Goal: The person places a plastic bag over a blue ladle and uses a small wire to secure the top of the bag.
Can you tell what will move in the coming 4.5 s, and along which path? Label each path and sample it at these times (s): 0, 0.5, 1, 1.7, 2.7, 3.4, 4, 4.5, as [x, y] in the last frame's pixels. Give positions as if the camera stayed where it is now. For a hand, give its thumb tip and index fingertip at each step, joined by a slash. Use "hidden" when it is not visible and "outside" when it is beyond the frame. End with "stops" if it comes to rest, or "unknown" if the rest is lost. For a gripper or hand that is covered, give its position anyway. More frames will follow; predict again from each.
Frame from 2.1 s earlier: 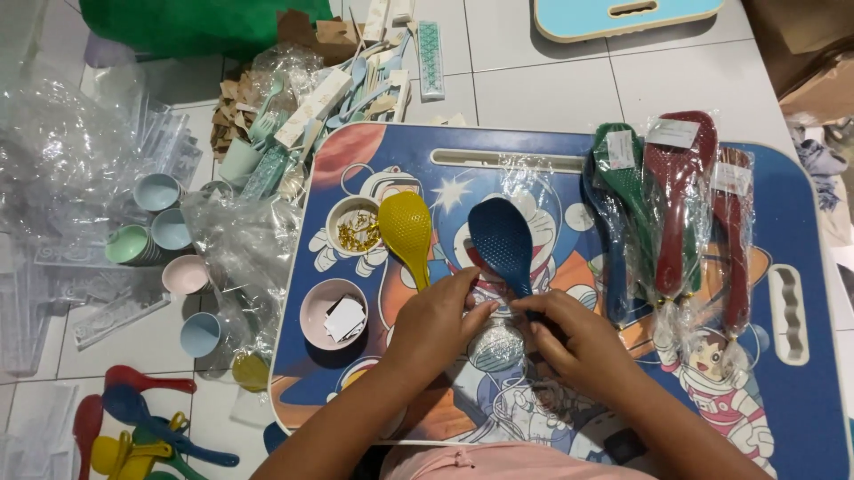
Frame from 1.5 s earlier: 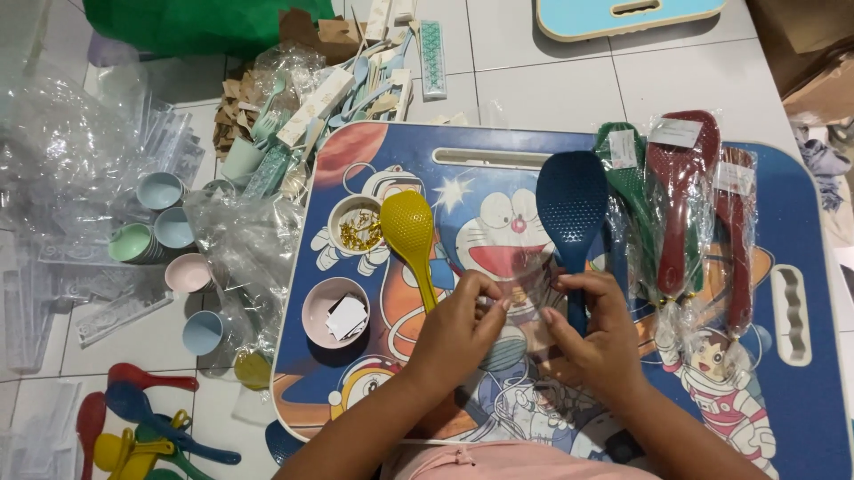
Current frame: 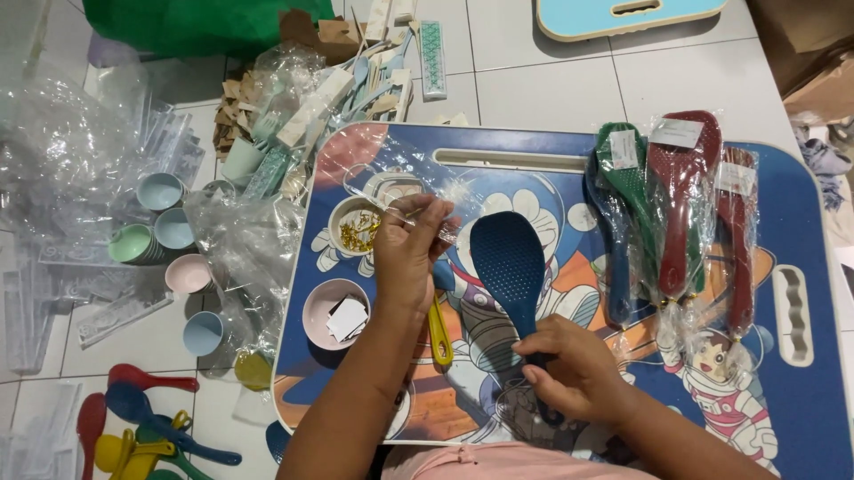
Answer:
blue plastic ladle: [520, 307] [515, 306] [517, 299] [503, 304] [512, 233] [504, 224] [509, 230] [502, 252]
clear plastic bag: [400, 180] [406, 180] [472, 166] [486, 179] [506, 222] [503, 221] [506, 227] [498, 218]
left hand: [438, 210]/[426, 200] [449, 218]/[440, 205] [493, 245]/[487, 233] [470, 227]/[501, 222] [508, 260]/[527, 261] [508, 271]/[526, 264] [510, 274]/[531, 276] [492, 253]/[502, 262]
right hand: [528, 373]/[520, 350] [524, 370]/[512, 350] [528, 361]/[518, 341] [518, 449]/[493, 323] [537, 338]/[554, 286] [535, 324]/[558, 306] [535, 324]/[537, 305] [517, 371]/[523, 364]

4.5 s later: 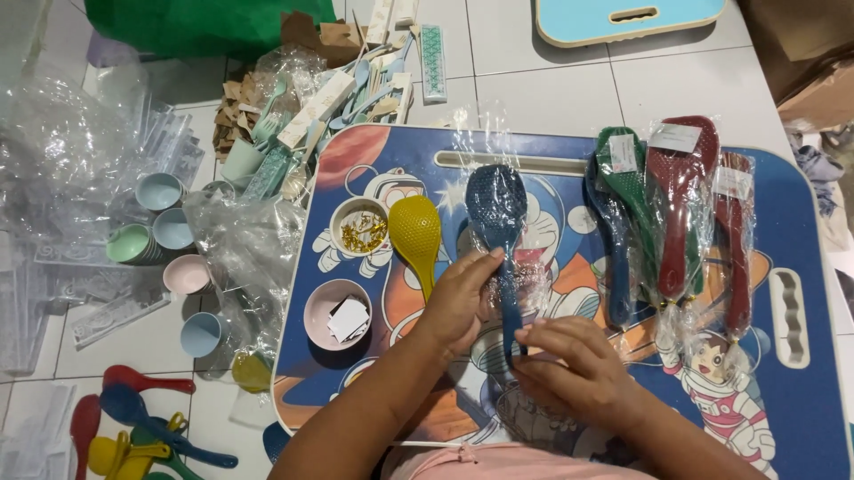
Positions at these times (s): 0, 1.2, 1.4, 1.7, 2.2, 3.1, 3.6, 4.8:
blue plastic ladle: [503, 253] [483, 303] [480, 301] [499, 304] [524, 308] [524, 310] [519, 307] [517, 307]
clear plastic bag: [499, 220] [456, 217] [452, 217] [471, 232] [505, 224] [501, 230] [489, 230] [487, 223]
small white paper label: hidden hidden hidden hidden hidden hidden [327, 315] [532, 298]
left hand: [493, 254]/[503, 263] [444, 222]/[491, 212] [436, 218]/[480, 209] [455, 225]/[497, 214] [428, 297]/[422, 250] [345, 331]/[346, 304] [320, 320]/[310, 307] [489, 289]/[482, 264]
right hand: [517, 372]/[523, 364] [515, 411]/[528, 411] [516, 407]/[531, 408] [534, 349]/[516, 310] [540, 328]/[537, 300] [539, 327]/[539, 282] [534, 336]/[536, 275] [553, 316]/[559, 296]

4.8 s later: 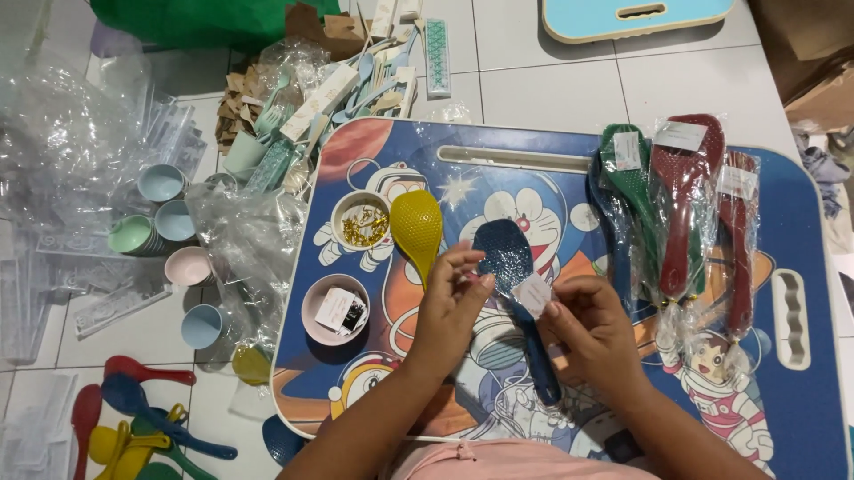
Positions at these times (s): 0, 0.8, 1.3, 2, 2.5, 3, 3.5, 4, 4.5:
blue plastic ladle: [518, 304] [520, 317] [502, 296] [502, 295] [503, 296] [502, 293] [501, 287] stops
clear plastic bag: [487, 220] [593, 206] [518, 213] [507, 196] stops
small white paper label: [532, 295] [525, 310] [521, 324] [505, 296] [503, 297] [513, 317] [524, 336] [513, 321] [509, 295]
left hand: [489, 286]/[482, 260] [512, 286]/[528, 282] [477, 252]/[523, 246] [471, 248]/[525, 249] [472, 250]/[527, 255] [470, 249]/[532, 259] [470, 249]/[529, 260] [466, 246]/[524, 248] [470, 246]/[528, 256]
right hand: [553, 313]/[560, 293] [550, 326]/[535, 312] [545, 342]/[531, 331] [522, 332]/[520, 304] [525, 324]/[513, 303] [519, 337]/[509, 310] [520, 369]/[533, 333] [524, 337]/[524, 327] [512, 312]/[506, 305]

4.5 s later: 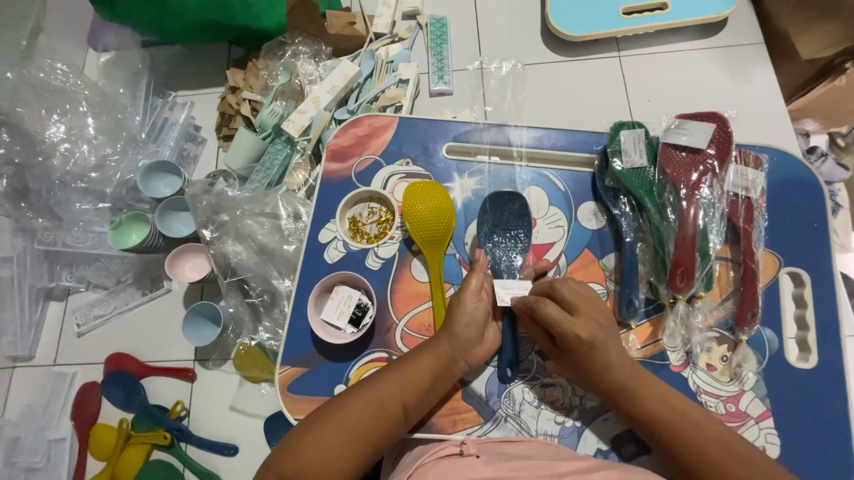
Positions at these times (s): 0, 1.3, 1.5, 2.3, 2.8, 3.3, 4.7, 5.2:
blue plastic ladle: [507, 280] [506, 273] [506, 273] [517, 276] stops
small white paper label: [512, 292] [516, 266] [513, 265] [518, 248] stops
left hand: [473, 242]/[531, 252] [476, 245]/[532, 252] [475, 245]/[534, 258] [500, 260]/[521, 259] [504, 257]/[519, 262] [509, 258]/[528, 270] [510, 273]/[530, 272] [514, 275]/[539, 264]
right hand: [516, 309]/[510, 302] [535, 288]/[525, 280] [526, 295]/[509, 274] [531, 296]/[516, 258] [534, 295]/[509, 260] [535, 292]/[509, 258] [539, 305]/[527, 264] [537, 303]/[524, 257]

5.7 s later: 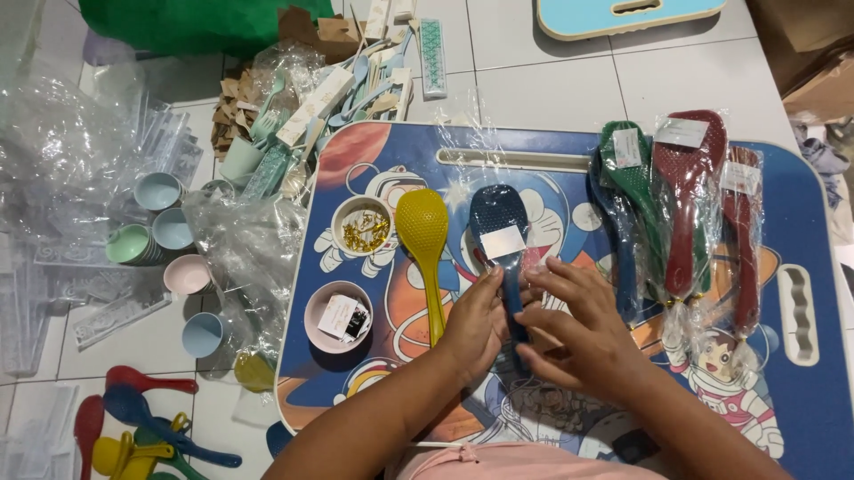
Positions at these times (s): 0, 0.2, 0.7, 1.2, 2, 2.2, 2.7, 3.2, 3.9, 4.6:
blue plastic ladle: [510, 271] [510, 270] [510, 253] [506, 251] [506, 241] [501, 237] [520, 245] [522, 251] [509, 241] [501, 231]
clear plastic bag: [494, 207] [495, 206] [498, 213] [495, 216] [496, 219] [492, 215] [511, 219] [513, 225] [499, 225] [496, 224]
small white paper label: [502, 243] [503, 244] [503, 222] [498, 223] [496, 210] [490, 205] [508, 213] [513, 219] [493, 212] [487, 200]
left hand: [492, 270]/[521, 273] [494, 271]/[514, 273] [502, 277]/[524, 272] [503, 279]/[524, 278] [510, 276]/[527, 289] [504, 273]/[519, 283] [513, 278]/[511, 263] [520, 281]/[519, 266] [519, 279]/[521, 270] [520, 288]/[525, 281]
right hand: [519, 349]/[522, 322] [516, 397]/[505, 304] [521, 366]/[518, 278] [526, 356]/[516, 284] [526, 330]/[524, 284] [527, 328]/[527, 293] [554, 316]/[552, 303] [548, 316]/[542, 307] [543, 328]/[533, 295] [543, 319]/[535, 294]

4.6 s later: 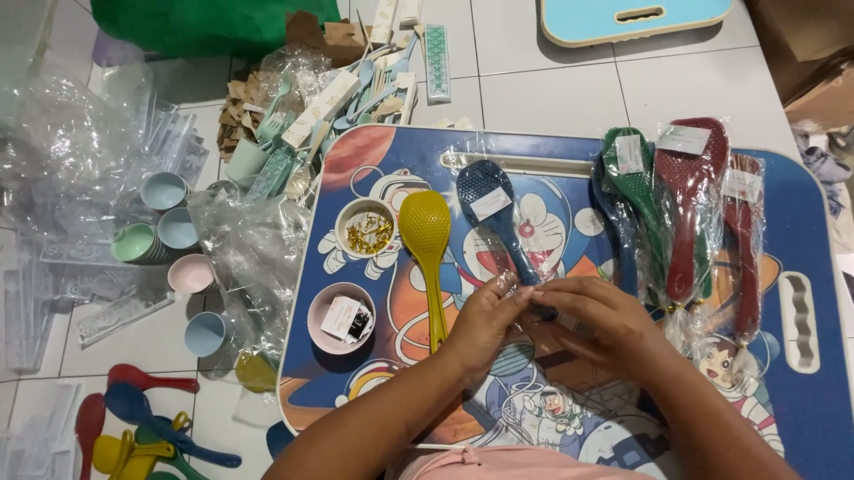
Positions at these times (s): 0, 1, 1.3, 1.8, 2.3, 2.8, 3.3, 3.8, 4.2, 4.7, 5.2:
blue plastic ladle: [504, 233] [508, 219] [505, 224] [508, 221] [505, 221] [513, 196] [510, 251] [546, 383] [501, 347] [513, 366] [520, 362]
clear plastic bag: [500, 227] [515, 235] [510, 240] [513, 240] [510, 239] [516, 216] [533, 255] [560, 373] [514, 336] [524, 352] [531, 346]
small white paper label: [491, 203] [493, 186] [492, 191] [495, 190] [492, 189] [503, 164] [460, 248] [486, 429] [483, 405] [500, 425] [504, 415]
left hand: [523, 290]/[528, 283] [533, 298]/[545, 311] [514, 285]/[526, 274] [522, 292]/[535, 284] [520, 291]/[524, 279] [530, 293]/[537, 273] [538, 330]/[539, 276] [566, 359]/[570, 293] [515, 280]/[510, 261] [523, 289]/[533, 272] [533, 283]/[529, 270]
right hand: [546, 321]/[538, 296] [552, 309]/[546, 302] [549, 332]/[544, 311] [533, 320]/[538, 307] [543, 334]/[543, 312] [546, 312]/[555, 278] [648, 276]/[643, 264] [619, 331]/[597, 310] [595, 271]/[586, 253] [577, 288]/[568, 279] [585, 285]/[585, 281]

